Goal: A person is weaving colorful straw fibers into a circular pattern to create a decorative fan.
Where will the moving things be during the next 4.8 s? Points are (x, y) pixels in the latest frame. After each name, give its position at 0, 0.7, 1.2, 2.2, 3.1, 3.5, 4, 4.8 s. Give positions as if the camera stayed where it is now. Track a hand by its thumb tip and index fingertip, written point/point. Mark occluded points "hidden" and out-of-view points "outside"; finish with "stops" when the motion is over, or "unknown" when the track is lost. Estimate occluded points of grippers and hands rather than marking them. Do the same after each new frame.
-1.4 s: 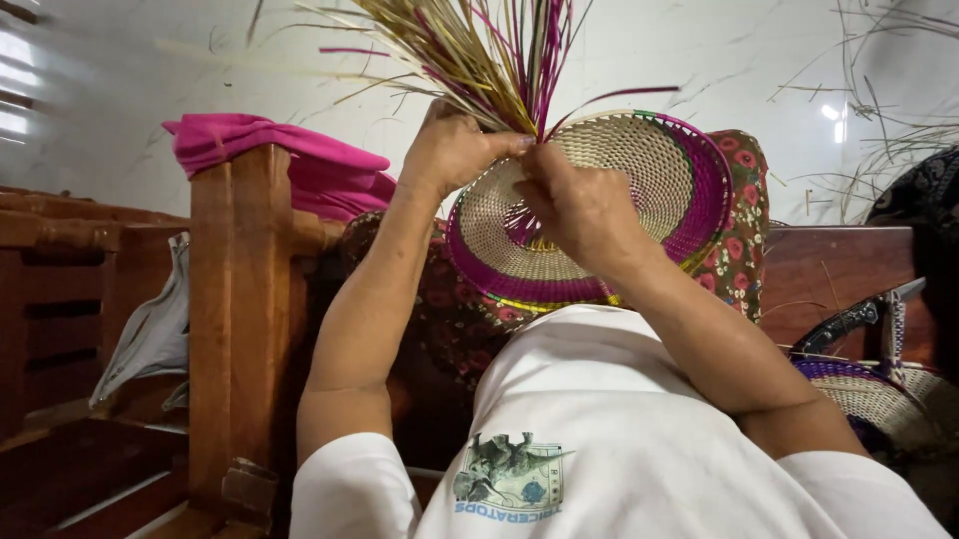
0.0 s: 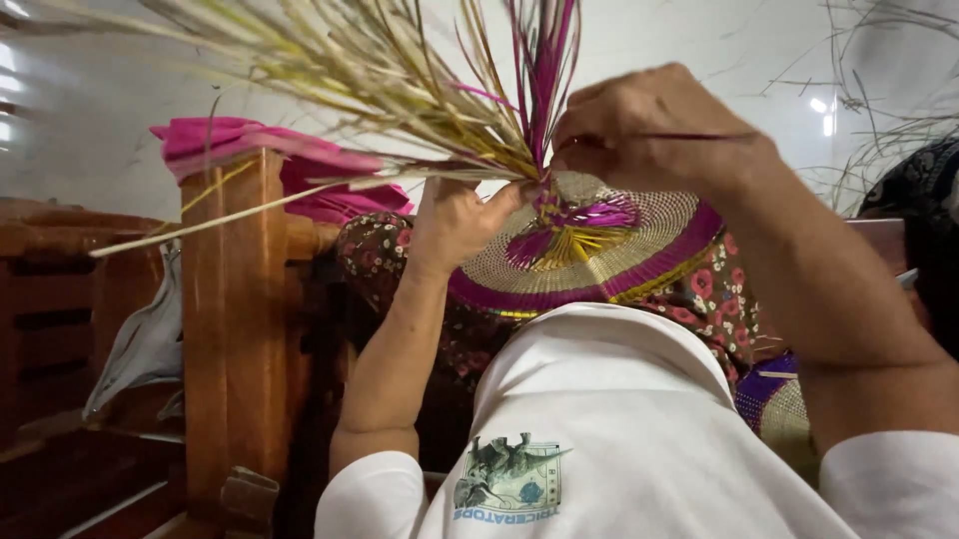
round woven straw fan with loose fiber ends: (569, 225) (577, 222) (578, 230) (592, 260) (555, 161) (584, 218) (572, 215) (600, 234)
left hand: (510, 191)/(527, 162) (532, 201)/(547, 184) (566, 185)/(562, 182) (482, 153)/(494, 160) (491, 25)/(500, 70) (472, 79)/(492, 145) (452, 86)/(472, 122) (361, 85)/(417, 132)
right hand: (556, 164)/(555, 161) (561, 168)/(553, 171) (545, 176)/(546, 186) (530, 191)/(516, 187) (566, 83)/(605, 125) (558, 186)/(551, 175) (548, 177)/(540, 175) (522, 163)/(490, 147)

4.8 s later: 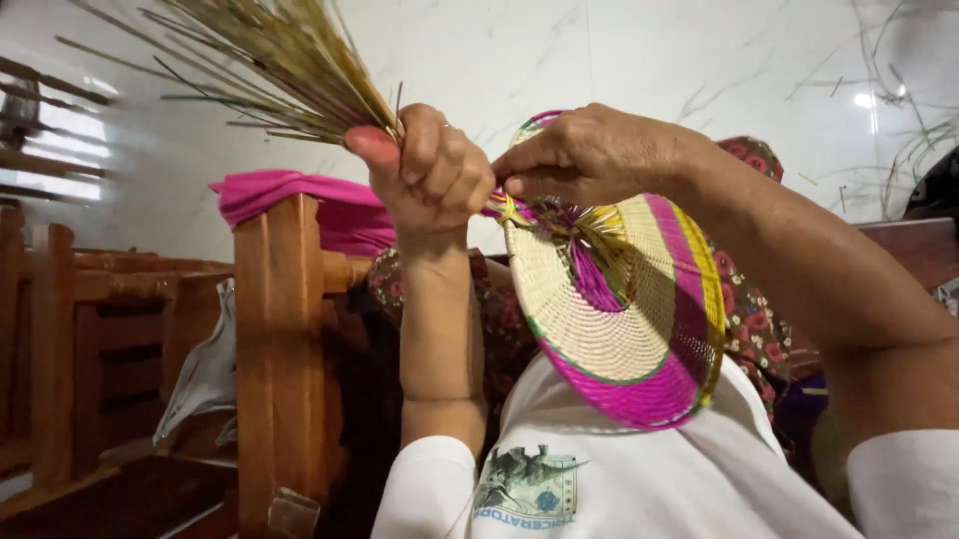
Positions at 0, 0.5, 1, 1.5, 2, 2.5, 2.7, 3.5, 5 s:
round woven straw fan with loose fiber ends: (592, 252) (606, 168) (562, 219) (560, 228) (551, 228) (549, 229) (537, 232) (559, 224) (550, 227)
left hand: (359, 139)/(413, 172) (154, 167)/(183, 117) (524, 171)/(506, 183) (454, 132)/(440, 121) (346, 176)/(354, 160) (504, 191)/(485, 220) (506, 184)/(471, 217) (529, 177)/(527, 175) (534, 163)/(494, 184)
right hand: (516, 190)/(488, 177) (539, 93)/(569, 116) (535, 163)/(541, 158) (527, 178)/(514, 165) (517, 171)/(528, 180) (529, 183)/(533, 171) (534, 172)/(518, 173) (546, 86)/(554, 106) (522, 174)/(510, 169)

